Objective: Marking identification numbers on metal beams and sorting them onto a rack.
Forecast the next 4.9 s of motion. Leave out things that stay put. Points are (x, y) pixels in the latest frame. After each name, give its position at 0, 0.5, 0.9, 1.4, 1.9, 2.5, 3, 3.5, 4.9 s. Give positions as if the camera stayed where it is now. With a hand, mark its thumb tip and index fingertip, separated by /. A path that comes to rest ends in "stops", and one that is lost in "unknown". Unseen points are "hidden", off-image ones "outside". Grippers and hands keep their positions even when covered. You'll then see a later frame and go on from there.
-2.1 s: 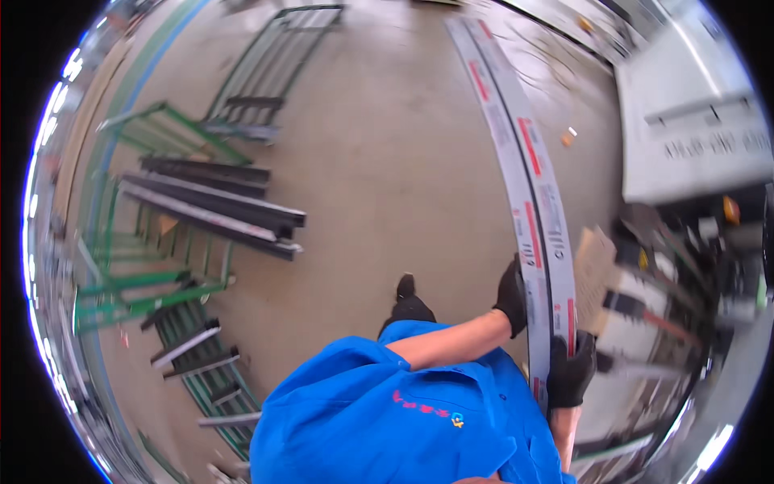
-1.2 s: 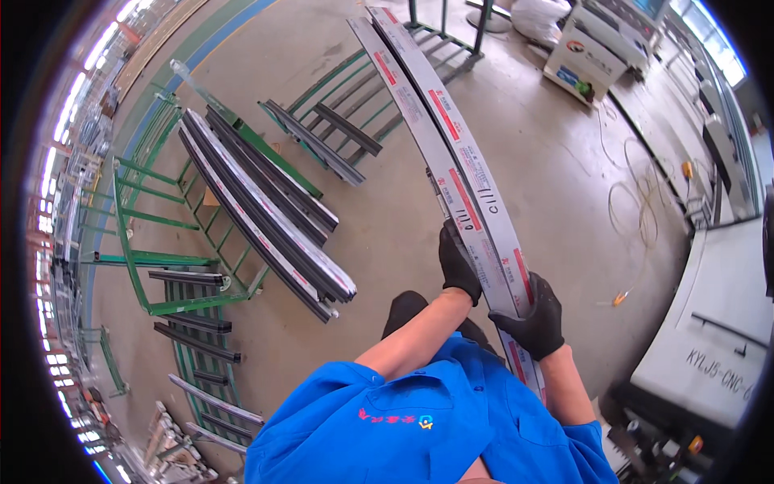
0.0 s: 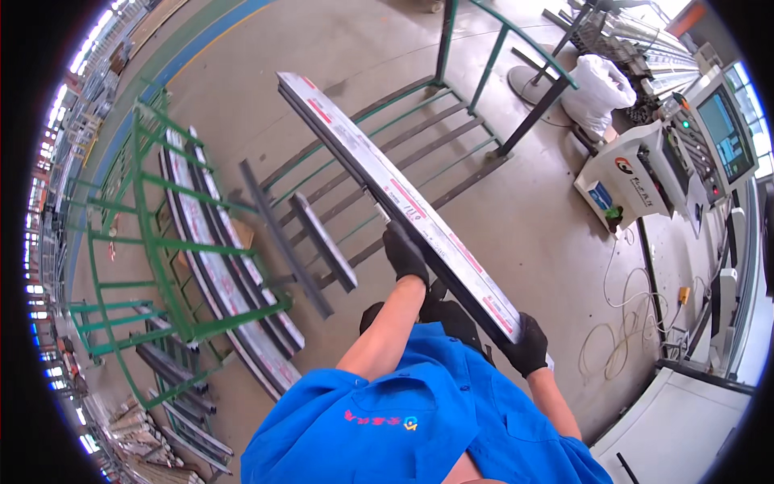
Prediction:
pair of film-covered metal beams marked 1110: (405, 208) (482, 115) (478, 113) (475, 124) (468, 149) hidden hidden hidden hidden
marker pen: (380, 212) (435, 140) (418, 201) (441, 246) (445, 341) outside outside outside hidden
left hand: (388, 222)/(404, 221) (438, 156)/(443, 161) (430, 208)/(425, 212) (455, 250)/(450, 257) (469, 355)/(469, 357) outside outside outside outside
right hand: (497, 337)/(517, 317) (520, 196)/(530, 194) (500, 156)/(507, 160) (518, 179)/(522, 182) (474, 247)/(470, 244) outside outside outside outside

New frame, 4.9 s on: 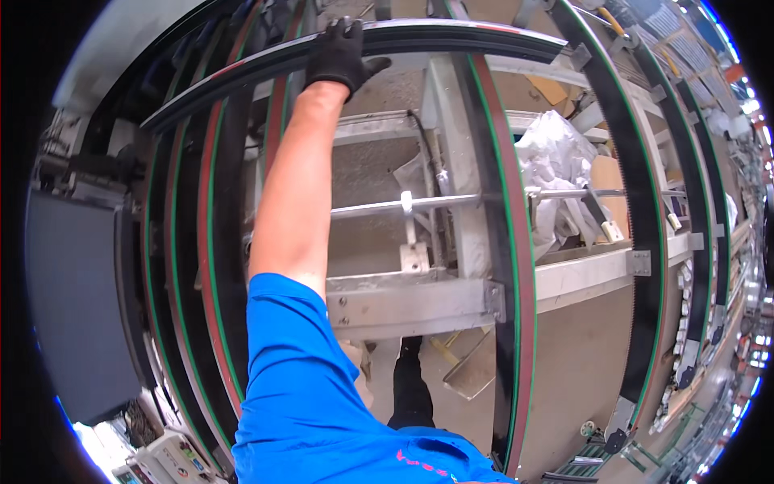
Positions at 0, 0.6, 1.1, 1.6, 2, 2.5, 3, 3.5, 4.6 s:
film-covered metal beam marked 1255: (351, 44) (378, 55) (412, 234) (404, 438) outside outside outside outside outside
left hand: (386, 61)/(357, 20) (360, 54)/(361, 47) (389, 261)/(393, 247) (409, 473)/(407, 471) outside outside outside outside outside
right hand: (533, 433)/(540, 431) (531, 452)/(535, 451) (525, 478)/(530, 472) outside outside outside outside outside outside

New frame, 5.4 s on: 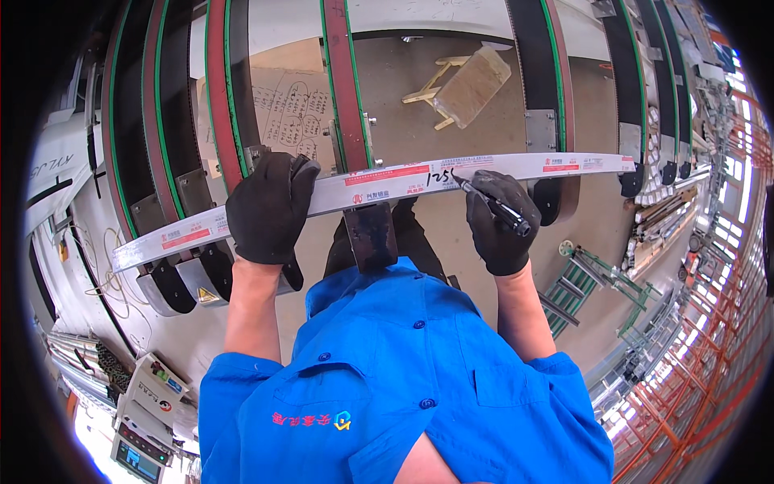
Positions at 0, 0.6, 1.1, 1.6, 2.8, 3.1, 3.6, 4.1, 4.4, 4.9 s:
marker pen: (492, 204) (487, 225) (440, 261) (463, 262) (544, 356) (549, 349) (564, 345) (564, 340) (561, 337) (528, 358)
film-covered metal beam marked 1255: (385, 185) (374, 184) (374, 184) (408, 177) (565, 301) (544, 323) (558, 323) (561, 320) (568, 311) (562, 315)
left hand: (313, 167)/(292, 170) (349, 216)/(330, 186) (374, 273)/(373, 246) (353, 259)/(348, 205) (537, 319)/(549, 301) (543, 321)/(551, 308) (565, 325)/(574, 315) (568, 324)/(574, 312) (577, 310)/(583, 300) (569, 321)/(574, 312)
right hand: (478, 193)/(478, 181) (469, 223)/(462, 202) (413, 270)/(405, 257) (457, 263)/(449, 255) (549, 356)/(547, 349) (555, 347)/(547, 343) (569, 343)/(563, 340) (568, 338)/(563, 336) (565, 335)/(558, 334) (532, 355)/(526, 355)

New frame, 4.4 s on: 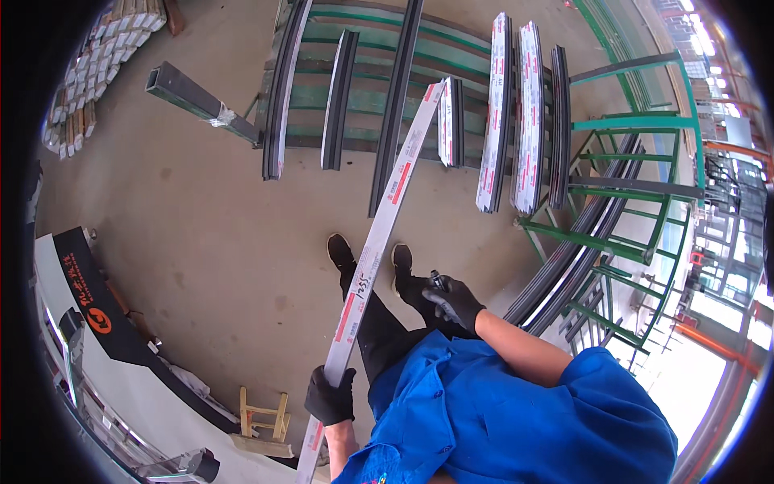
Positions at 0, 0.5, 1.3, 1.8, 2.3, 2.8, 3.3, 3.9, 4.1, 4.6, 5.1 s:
marker pen: (437, 281) (501, 245) (546, 239) (568, 202) (555, 194) (554, 193) (553, 193) (554, 193) (554, 194) (533, 189) (534, 189)
film-covered metal beam marked 1255: (371, 257) (389, 225) (449, 171) (466, 142) (458, 88) (471, 68) (470, 74) (478, 92) (478, 91) (469, 112) (429, 149)
left hand: (353, 372)/(326, 370) (386, 334)/(360, 339) (475, 274)/(453, 275) (483, 241)/(464, 237) (511, 198)/(486, 194) (518, 180)/(497, 169) (516, 181)/(496, 166) (525, 186)/(513, 174) (526, 184)/(514, 176) (522, 201)/(511, 197) (482, 256)/(462, 259)
right hand: (425, 293)/(428, 290) (493, 252)/(495, 248) (540, 240)/(540, 244) (564, 203)/(567, 203) (551, 195)/(556, 196) (550, 194)/(559, 196) (549, 194)/(558, 196) (550, 194)/(559, 196) (549, 195)/(559, 196) (531, 190)/(541, 182) (526, 194)/(534, 189)

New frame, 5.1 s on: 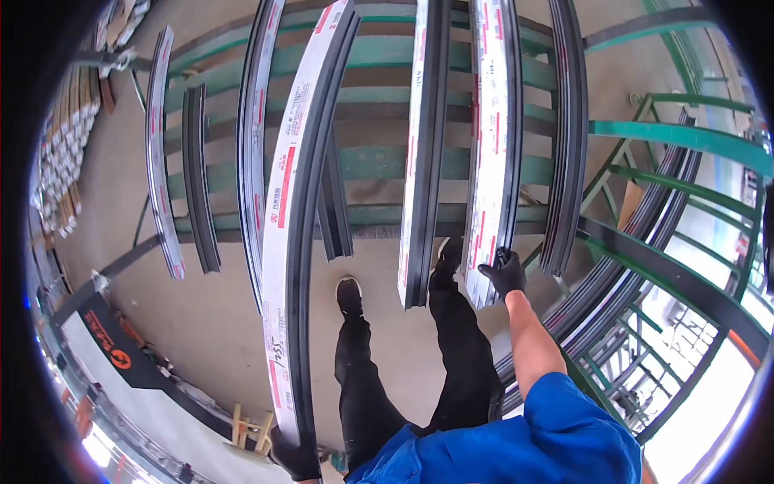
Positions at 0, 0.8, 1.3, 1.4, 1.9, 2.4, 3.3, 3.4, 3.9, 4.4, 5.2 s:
marker pen: (501, 257) (524, 261) (508, 257) (508, 256) (526, 263) (515, 256) (506, 257) (489, 265) (361, 315) (309, 296) (244, 268)
film-covered metal beam marked 1255: (288, 242) (257, 273) (262, 271) (263, 269) (277, 267) (281, 277) (249, 305) (240, 310) (242, 309) (217, 411) (238, 202)
metal beam with white printed film: (498, 139) (514, 139) (502, 139) (504, 139) (513, 145) (509, 143) (497, 136) (489, 138) (429, 162) stops
left hand: (306, 428)/(283, 425) (304, 431)/(288, 429) (307, 432)/(290, 431) (307, 432)/(290, 431) (313, 430)/(295, 429) (315, 430)/(295, 428) (312, 441)/(300, 443) (306, 442)/(294, 444) (280, 455)/(263, 453) (182, 457)/(159, 438) (240, 321)/(250, 321)
right hand: (482, 269)/(503, 254) (500, 271)/(517, 255) (486, 265)/(510, 251) (486, 265)/(509, 252) (502, 272)/(516, 260) (494, 265)/(510, 252) (486, 261)/(507, 251) (466, 271)/(484, 260) (350, 319)/(355, 296) (320, 360)/(301, 328) (228, 263)/(249, 268)

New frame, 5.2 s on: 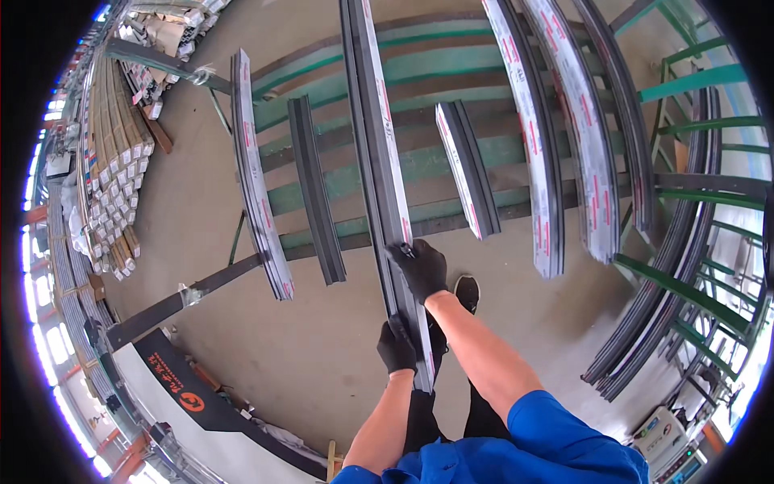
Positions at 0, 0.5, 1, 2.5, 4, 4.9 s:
marker pen: (406, 252) (392, 230) (390, 241) outside outside hidden
left hand: (393, 319)/(400, 321) (381, 283)/(392, 291) (384, 297)/(373, 291) outside outside outside
right hand: (389, 248)/(407, 254) (384, 227)/(403, 234) (395, 246)/(402, 224) outside outside outside

